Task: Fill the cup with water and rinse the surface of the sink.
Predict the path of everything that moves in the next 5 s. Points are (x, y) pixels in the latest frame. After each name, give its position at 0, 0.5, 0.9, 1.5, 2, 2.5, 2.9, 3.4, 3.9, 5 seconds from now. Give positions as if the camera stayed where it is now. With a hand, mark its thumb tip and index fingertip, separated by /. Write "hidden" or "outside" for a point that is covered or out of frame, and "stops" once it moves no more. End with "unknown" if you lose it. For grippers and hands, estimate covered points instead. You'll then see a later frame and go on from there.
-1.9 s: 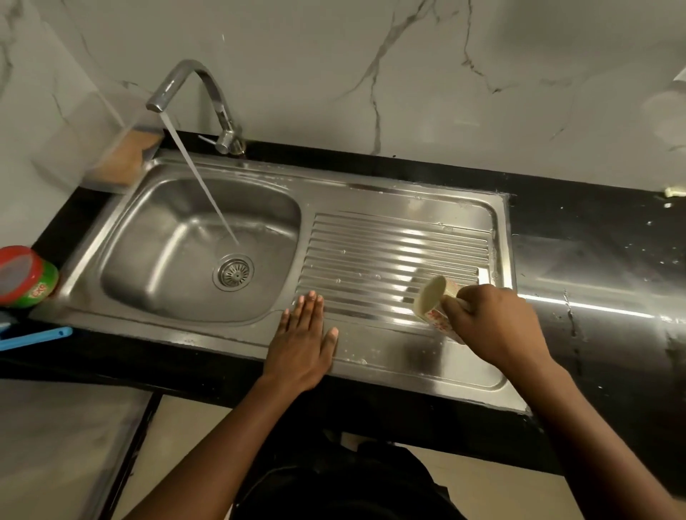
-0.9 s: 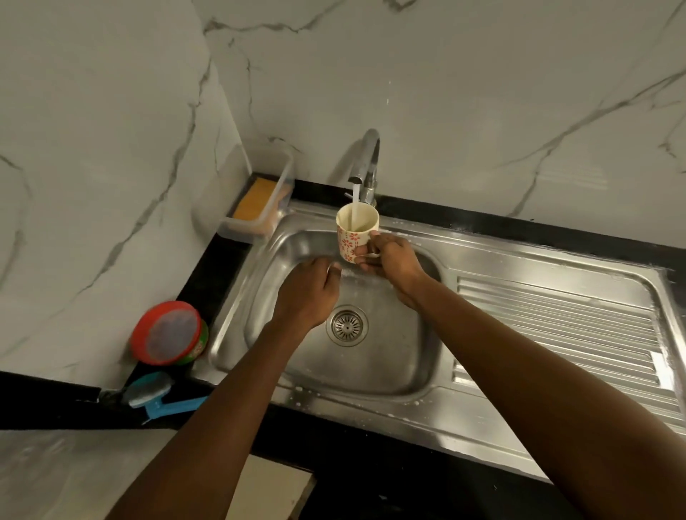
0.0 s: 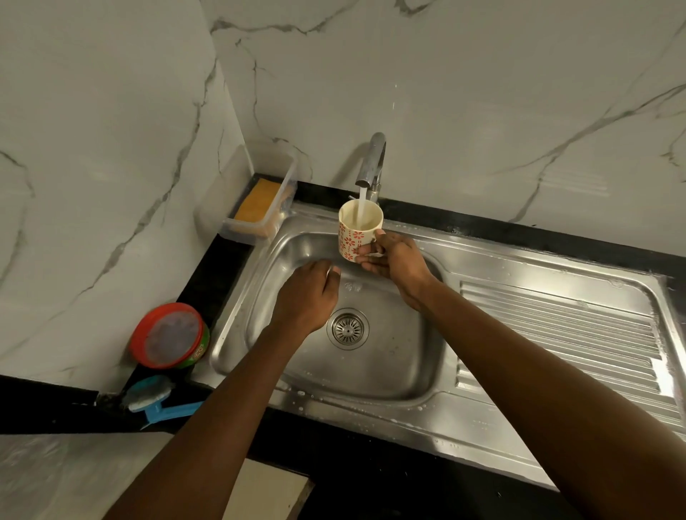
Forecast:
cream mug with red flower pattern: (360, 229) (361, 227) (359, 228) (361, 229) (361, 227) (368, 233) (464, 292) outside outside outside
left hand: (335, 267)/(332, 270) (338, 265)/(333, 264) (335, 266)/(332, 265) (334, 268)/(332, 268) (335, 269)/(333, 270) (341, 275)/(338, 274) (404, 333)/(400, 319) (594, 471)/(578, 431) (650, 510)/(621, 457) (620, 451)/(596, 405)
right hand: (379, 234)/(365, 239) (382, 230)/(368, 237) (380, 230)/(365, 238) (381, 233)/(368, 237) (381, 229)/(368, 232) (389, 237)/(375, 241) (497, 301)/(471, 314) outside outside outside

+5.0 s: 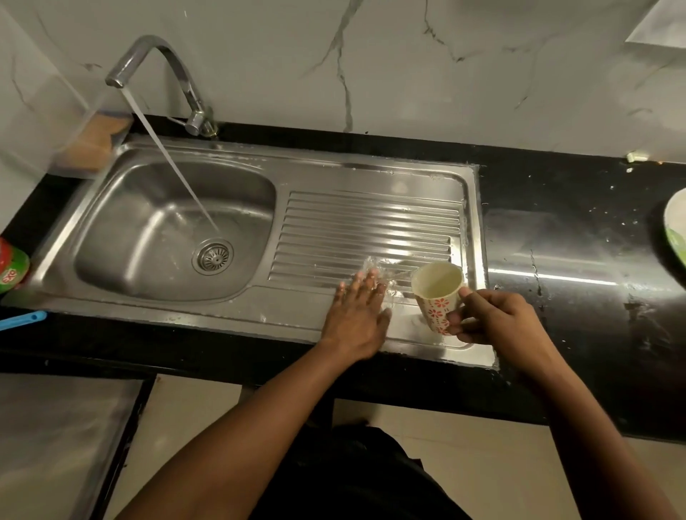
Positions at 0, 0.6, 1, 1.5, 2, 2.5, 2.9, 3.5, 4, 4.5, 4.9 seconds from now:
cream mug with red flower pattern: (439, 296) (474, 301) (446, 283) (468, 279) (432, 275) (371, 270) (419, 306) (354, 312) (397, 329) (377, 318) (306, 315)
left hand: (389, 308)/(384, 277) (386, 298)/(373, 266) (431, 304)/(423, 270) (406, 284)/(396, 252) (363, 281)/(356, 251) (356, 304)/(346, 274) (294, 306)/(273, 276) (264, 332)/(249, 302) (354, 369)/(356, 326) (303, 350)/(295, 312) (261, 349)/(252, 310)
right hand: (466, 290)/(452, 309) (502, 299)/(484, 316) (458, 272)/(451, 295) (487, 270)/(473, 289) (441, 266)/(441, 293) (390, 260)/(382, 275) (427, 301)/(441, 328) (373, 306)/(373, 327) (409, 321)/(429, 349) (396, 311)/(400, 336) (309, 306)/(336, 327)

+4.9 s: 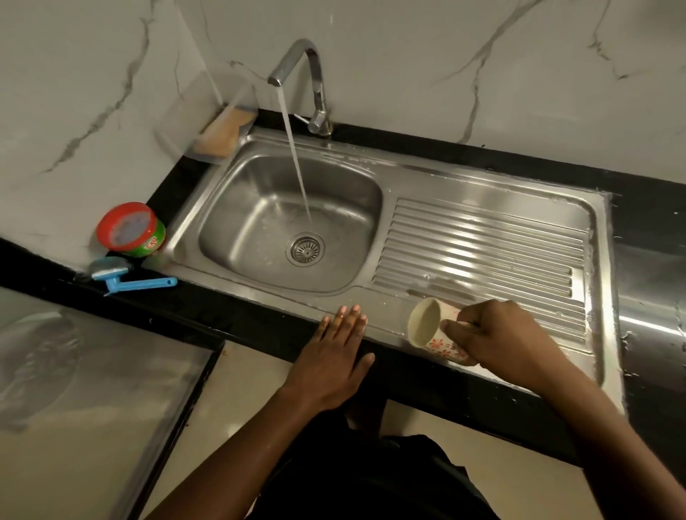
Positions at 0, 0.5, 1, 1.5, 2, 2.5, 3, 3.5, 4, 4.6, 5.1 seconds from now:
cream mug with red flower pattern: (437, 329) (364, 294) (309, 284) (317, 265) (233, 263) (274, 249) (218, 241) (264, 236) (251, 236) (196, 223) (283, 151)
left hand: (371, 352)/(362, 312) (326, 334)/(319, 297) (300, 328)/(298, 291) (240, 292)/(238, 271) (252, 301)/(230, 275) (231, 290)/(214, 267) (232, 282)/(216, 264) (236, 282)/(217, 270) (225, 275)/(200, 262) (231, 271)/(211, 256) (235, 260)/(229, 246)
right hand: (444, 321)/(469, 348) (375, 285)/(384, 310) (306, 278)/(323, 287) (327, 260)/(331, 280) (230, 259)/(249, 266) (273, 241)/(285, 255) (218, 237)/(237, 248) (270, 228)/(275, 245) (258, 228)/(261, 243) (200, 220)/(217, 232) (297, 153)/(287, 164)

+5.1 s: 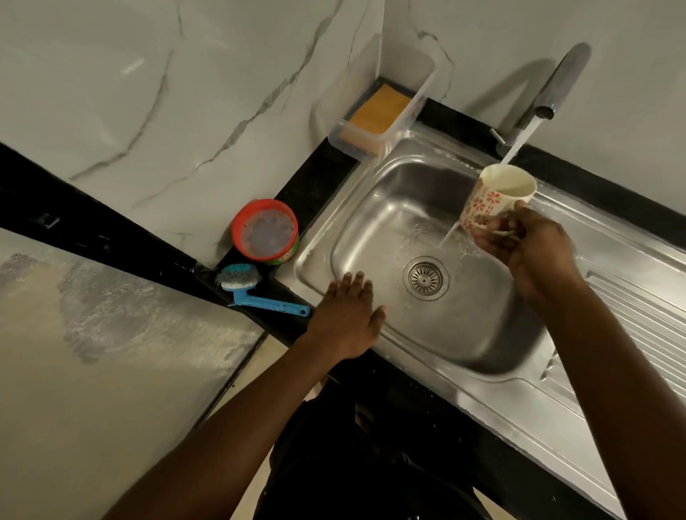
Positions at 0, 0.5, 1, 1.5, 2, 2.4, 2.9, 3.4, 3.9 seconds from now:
cream mug with red flower pattern: (497, 199) (505, 183) (516, 172) (515, 170) (480, 206) (355, 255) (372, 253) (359, 220) (388, 253)
left hand: (381, 307)/(367, 277) (398, 287)/(388, 266) (399, 279)/(390, 261) (398, 276)/(389, 259) (368, 295)/(355, 270) (328, 296)/(302, 270) (338, 299)/(330, 265) (352, 265)/(342, 226) (346, 291)/(331, 251)
right hand: (516, 208)/(499, 220) (527, 194)/(513, 209) (539, 184)/(525, 201) (542, 181)/(526, 199) (506, 214)/(485, 224) (369, 248)/(375, 269) (383, 244)/(387, 265) (363, 216)/(372, 238) (397, 242)/(395, 266)

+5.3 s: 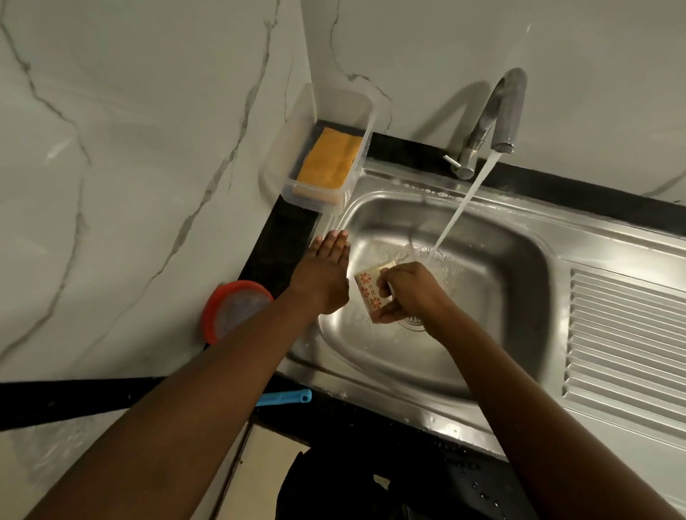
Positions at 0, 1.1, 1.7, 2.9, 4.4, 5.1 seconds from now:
cream mug with red flower pattern: (378, 293) (411, 240) (460, 225) (482, 246) (536, 261) (600, 251)
left hand: (348, 275)/(346, 236) (387, 247)/(383, 202) (420, 242)/(421, 222) (422, 232)/(427, 200) (433, 238)/(477, 214) (449, 296)/(448, 288)
right hand: (386, 279)/(380, 291) (424, 239)/(410, 247) (484, 239)/(460, 253) (505, 252)/(491, 266) (551, 260)/(531, 258) (650, 243)/(625, 256)

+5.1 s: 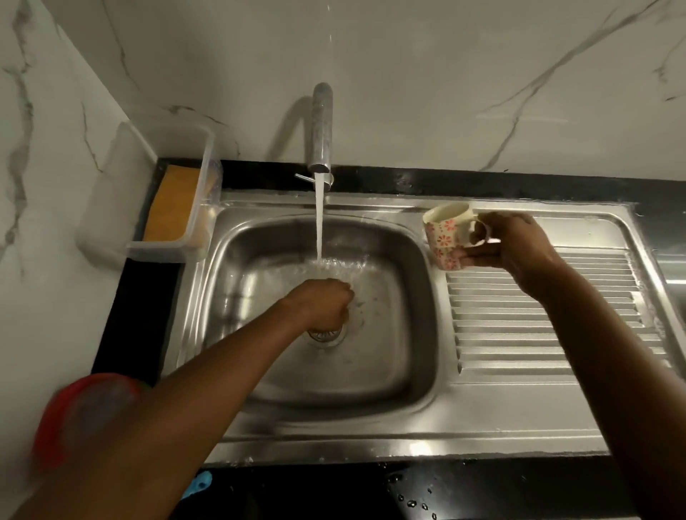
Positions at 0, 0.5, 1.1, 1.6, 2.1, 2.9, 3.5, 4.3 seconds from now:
cream mug with red flower pattern: (449, 235) (535, 227) (506, 216) (430, 188) (530, 274) (468, 339) (324, 259) (321, 241)
left hand: (342, 308)/(342, 299) (466, 277)/(460, 243) (444, 251)/(420, 219) (410, 231)/(377, 207) (458, 319)/(445, 281) (401, 394)/(398, 362) (283, 287)/(291, 278) (284, 273)/(290, 261)
right hand: (481, 220)/(468, 234) (544, 219)/(542, 227) (521, 195)/(514, 208) (440, 181)/(436, 186) (542, 269)/(538, 280) (498, 335)/(486, 359) (357, 260)/(336, 267) (356, 238)/(331, 245)

